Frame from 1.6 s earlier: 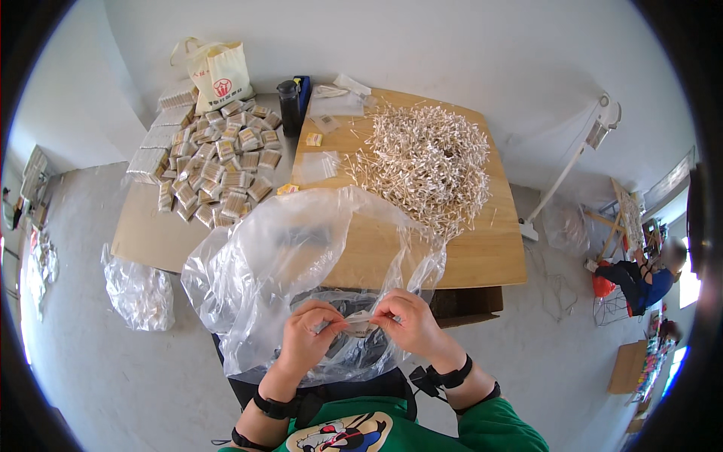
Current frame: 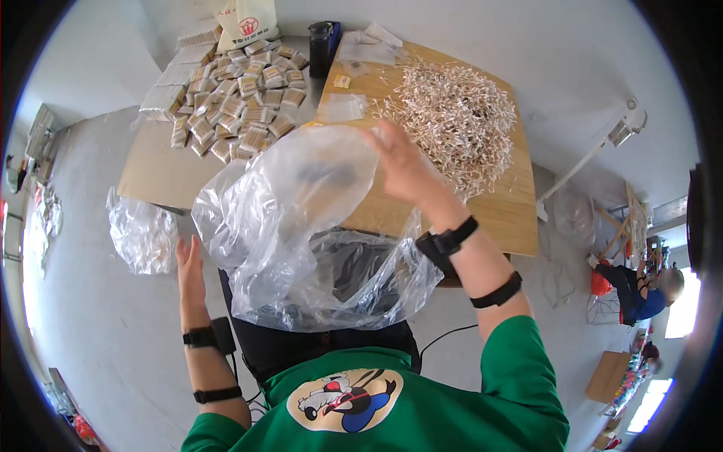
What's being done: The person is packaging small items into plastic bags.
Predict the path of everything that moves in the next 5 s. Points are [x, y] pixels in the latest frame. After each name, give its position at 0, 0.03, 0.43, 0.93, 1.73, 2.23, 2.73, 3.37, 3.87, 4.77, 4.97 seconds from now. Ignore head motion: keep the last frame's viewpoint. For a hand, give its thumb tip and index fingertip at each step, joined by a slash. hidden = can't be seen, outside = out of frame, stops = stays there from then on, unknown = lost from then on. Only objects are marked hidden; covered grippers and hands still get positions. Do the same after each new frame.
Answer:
large clear plastic bag: [307, 232] [308, 232] [308, 234] [430, 293] [543, 344] [588, 374] [591, 387] [554, 376] [506, 403] [556, 418] [567, 405]
left hand: [190, 240]/[182, 234] [191, 238]/[187, 234] [217, 232]/[220, 224] [255, 248]/[260, 222] [488, 414]/[513, 423] [442, 315]/[463, 296] [431, 303]/[449, 285] [426, 301]/[445, 282] [419, 294]/[435, 274] [467, 376]/[486, 349] [505, 404]/[525, 375]
right hand: [383, 157]/[371, 123] [378, 161]/[362, 132] [356, 155]/[353, 153] [616, 201]/[609, 181] [562, 350]/[573, 337] [623, 410]/[628, 410] [602, 414]/[607, 411] [577, 396]/[581, 393] [552, 436]/[556, 434] [639, 368]/[638, 358] [646, 353]/[645, 339]

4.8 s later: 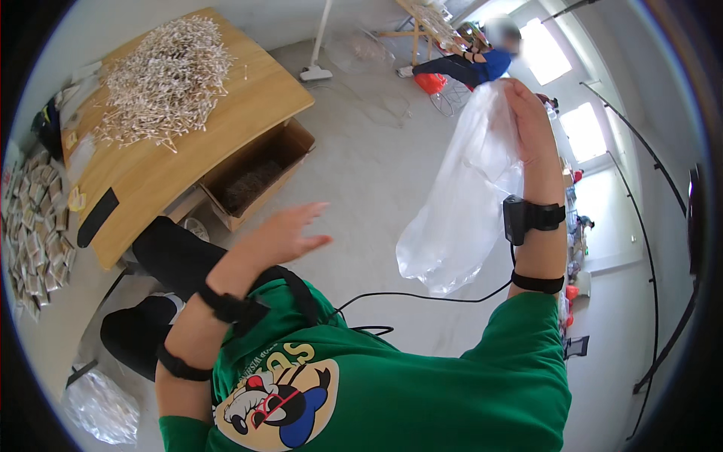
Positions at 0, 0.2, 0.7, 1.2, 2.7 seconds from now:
large clear plastic bag: [465, 194] [442, 170] [369, 181] [313, 180] [349, 156]
left hand: [329, 241]/[324, 204] [393, 229]/[384, 190] [283, 125]/[288, 141] [259, 135]/[261, 147] [269, 69]/[280, 73]
right hand: [506, 87]/[496, 81] [486, 57]/[468, 48] [501, 97]/[506, 88] [364, 167]/[358, 163] [474, 125]/[469, 119]

